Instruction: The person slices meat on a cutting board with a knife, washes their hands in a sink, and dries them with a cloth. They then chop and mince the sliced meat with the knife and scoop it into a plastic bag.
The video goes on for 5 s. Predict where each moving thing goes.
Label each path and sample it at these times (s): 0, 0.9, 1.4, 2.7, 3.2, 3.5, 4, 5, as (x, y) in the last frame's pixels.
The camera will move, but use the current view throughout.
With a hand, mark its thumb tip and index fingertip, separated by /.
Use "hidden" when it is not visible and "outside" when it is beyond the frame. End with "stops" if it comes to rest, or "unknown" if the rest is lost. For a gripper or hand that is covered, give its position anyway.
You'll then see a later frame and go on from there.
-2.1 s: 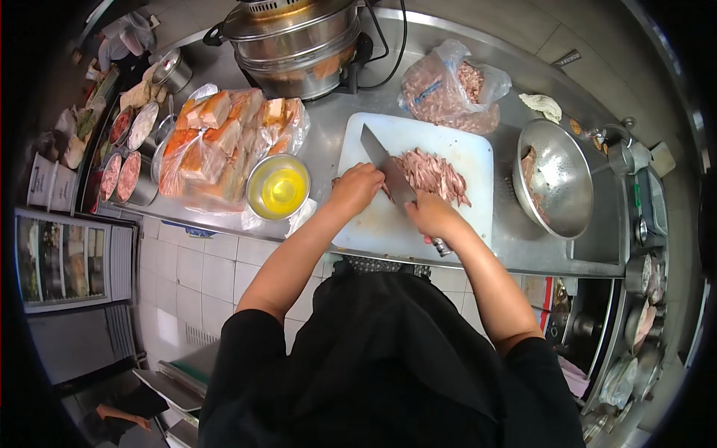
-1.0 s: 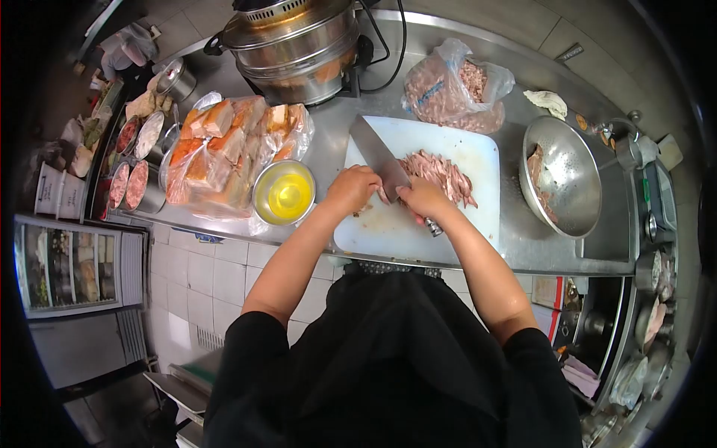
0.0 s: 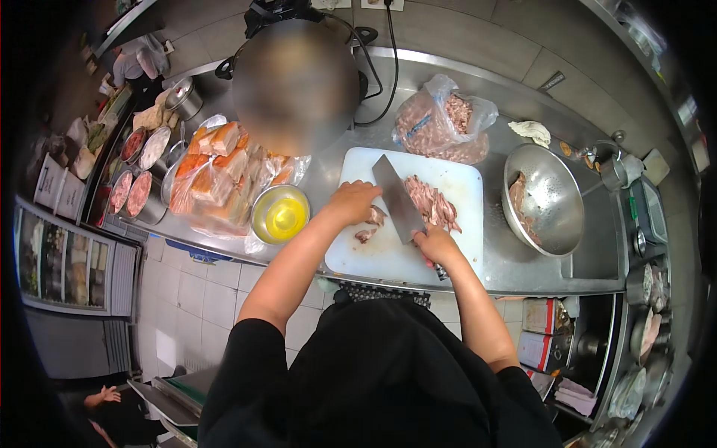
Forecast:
steel cleaver knife: (404, 211) (378, 203) (376, 199) (372, 195) (374, 193) (383, 213) (371, 200) (381, 212)
left hand: (371, 205)/(377, 194) (368, 213)/(367, 206) (368, 213)/(365, 205) (371, 215)/(369, 211) (368, 217)/(366, 212) (368, 217)/(366, 213) (368, 215)/(366, 212) (358, 219)/(362, 214)
right hand: (414, 229)/(421, 234) (399, 226)/(405, 223) (394, 215)/(400, 216) (393, 217)/(400, 211) (395, 216)/(399, 212) (402, 233)/(406, 227) (389, 220)/(395, 217) (407, 234)/(413, 230)

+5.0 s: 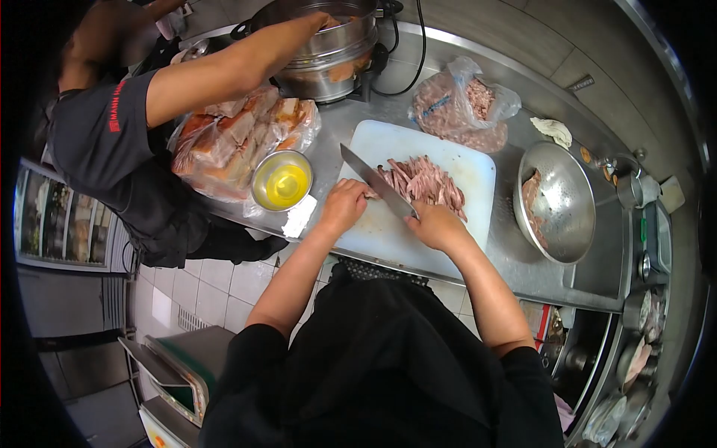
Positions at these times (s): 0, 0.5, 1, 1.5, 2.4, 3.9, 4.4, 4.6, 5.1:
steel cleaver knife: (384, 189) (372, 182) (364, 177) (420, 175) (462, 192) (428, 189) (427, 184) (462, 194) (476, 212)
pile of sliced meat strips: (427, 185) (427, 185) (427, 185) (427, 185) (426, 184) (421, 206) (417, 210) (421, 208) (407, 217)
left hand: (361, 194)/(365, 188) (362, 193)/(363, 188) (361, 194)/(362, 190) (362, 198)/(364, 186) (424, 163)/(409, 141) (428, 232)/(439, 199) (431, 234)/(433, 198) (437, 229)/(436, 190) (442, 211)/(436, 210)
right hand: (408, 216)/(416, 212) (398, 207)/(402, 201) (388, 207)/(395, 202) (426, 210)/(431, 207) (454, 232)/(464, 223) (461, 212)/(450, 197) (460, 210)/(449, 194) (478, 232)/(475, 214) (476, 248)/(483, 238)

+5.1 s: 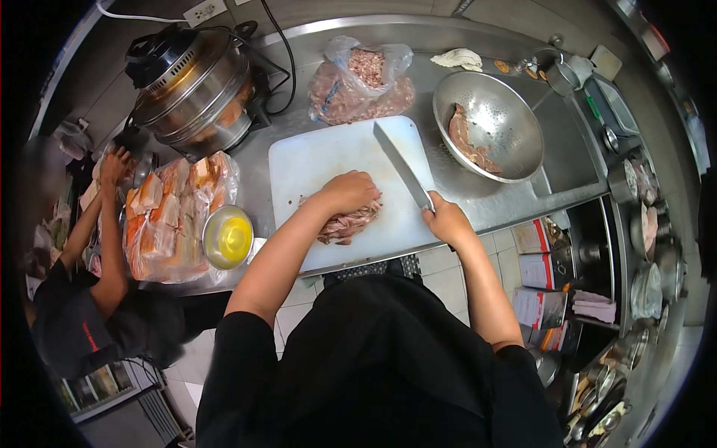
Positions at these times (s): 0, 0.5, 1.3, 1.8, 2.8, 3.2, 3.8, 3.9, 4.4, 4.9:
steel cleaver knife: (409, 176) (398, 198) (380, 198) (382, 193) (375, 212) (375, 190) (371, 201) (375, 217) (371, 203) (382, 168)
left hand: (377, 192)/(372, 193) (371, 200)/(372, 194) (369, 198)/(368, 193) (361, 190)/(358, 186) (362, 194)/(358, 187) (355, 190)/(352, 185) (356, 190)/(352, 184) (356, 191)/(352, 185) (356, 191)/(352, 185) (358, 181)/(348, 173)
right hand: (425, 209)/(429, 196) (406, 229)/(417, 225) (387, 222)/(397, 222) (393, 226)/(404, 223) (383, 237)/(393, 239) (390, 219)/(398, 219) (385, 229)/(393, 227) (388, 245)/(395, 243) (382, 231)/(390, 227) (395, 200)/(399, 195)

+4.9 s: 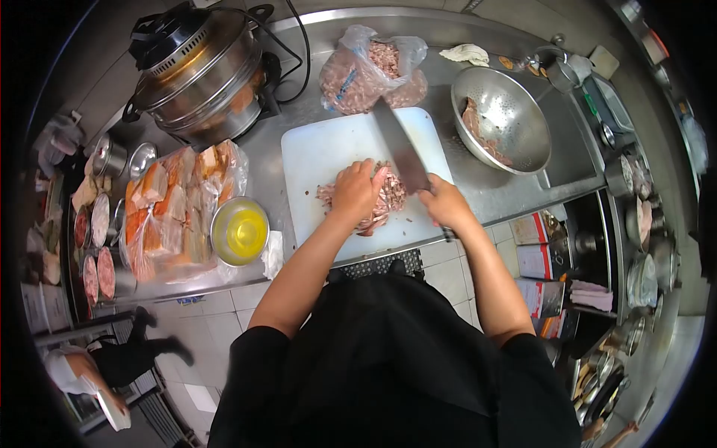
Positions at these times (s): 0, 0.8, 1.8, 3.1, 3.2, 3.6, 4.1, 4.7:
steel cleaver knife: (408, 158) (437, 171) (408, 198) (379, 176) (389, 180) (440, 173) (440, 169) (407, 184)
left hand: (383, 171)/(370, 162) (395, 205)/(377, 171) (372, 181)/(369, 176) (369, 183)/(363, 178) (368, 183)/(362, 179) (399, 213)/(380, 174) (383, 198)/(367, 166) (366, 178)/(362, 170)
right hand: (422, 190)/(424, 186) (452, 204)/(452, 199) (442, 231)/(448, 221) (403, 210)/(404, 199) (412, 211)/(411, 201) (454, 210)/(454, 203) (456, 207)/(455, 201) (433, 222)/(438, 213)

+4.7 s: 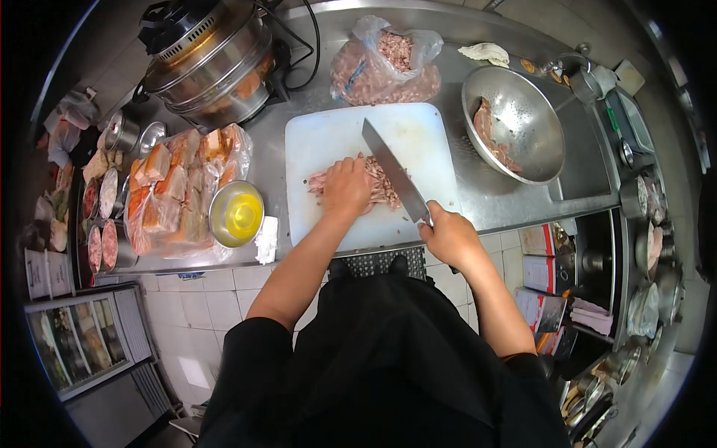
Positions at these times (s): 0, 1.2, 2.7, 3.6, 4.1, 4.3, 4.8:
steel cleaver knife: (402, 183) (385, 190) (361, 163) (425, 171) (420, 170) (391, 183) (355, 165)
left hand: (364, 172)/(361, 163) (364, 172)/(360, 166) (356, 170)/(353, 164) (348, 141)/(343, 148) (352, 173)/(348, 168) stops
right hand: (424, 224)/(432, 215) (404, 227)/(408, 219) (378, 198)/(380, 190) (433, 209)/(439, 209) (438, 214)/(445, 198) (423, 218)/(430, 204) (379, 198)/(384, 187)

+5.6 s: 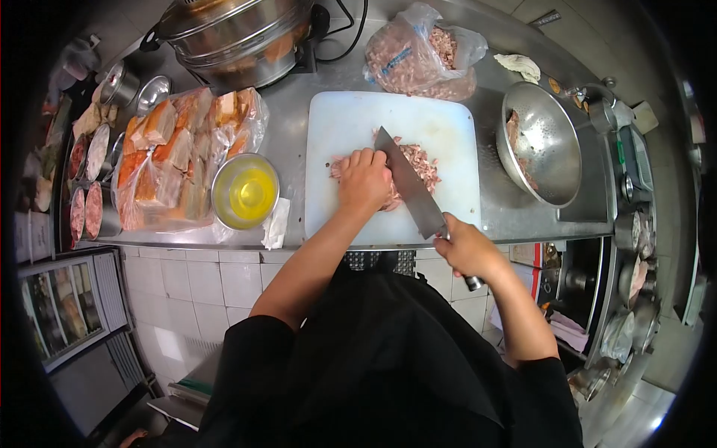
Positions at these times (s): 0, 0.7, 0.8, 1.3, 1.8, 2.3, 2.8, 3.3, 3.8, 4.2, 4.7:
steel cleaver knife: (417, 197) (395, 175) (392, 160) (469, 166) (468, 186) (467, 186) (467, 185) (467, 185) (466, 184) (466, 183) (453, 176)
left hand: (385, 168)/(381, 160) (383, 167)/(380, 160) (384, 166)/(381, 159) (392, 188)/(397, 176) (399, 201)/(400, 197) (395, 212)/(396, 206) (359, 151)/(361, 145) (377, 178)/(387, 167) (376, 147)/(370, 144) (366, 139)/(364, 139) (374, 163)/(372, 156)
right hand: (437, 240)/(437, 229) (400, 216)/(402, 206) (398, 197)/(401, 188) (465, 211)/(466, 200) (464, 223)/(465, 215) (464, 222)/(465, 218) (464, 221)/(465, 218) (464, 221)/(464, 217) (464, 221)/(465, 217) (463, 220)/(465, 219) (459, 225)/(468, 211)

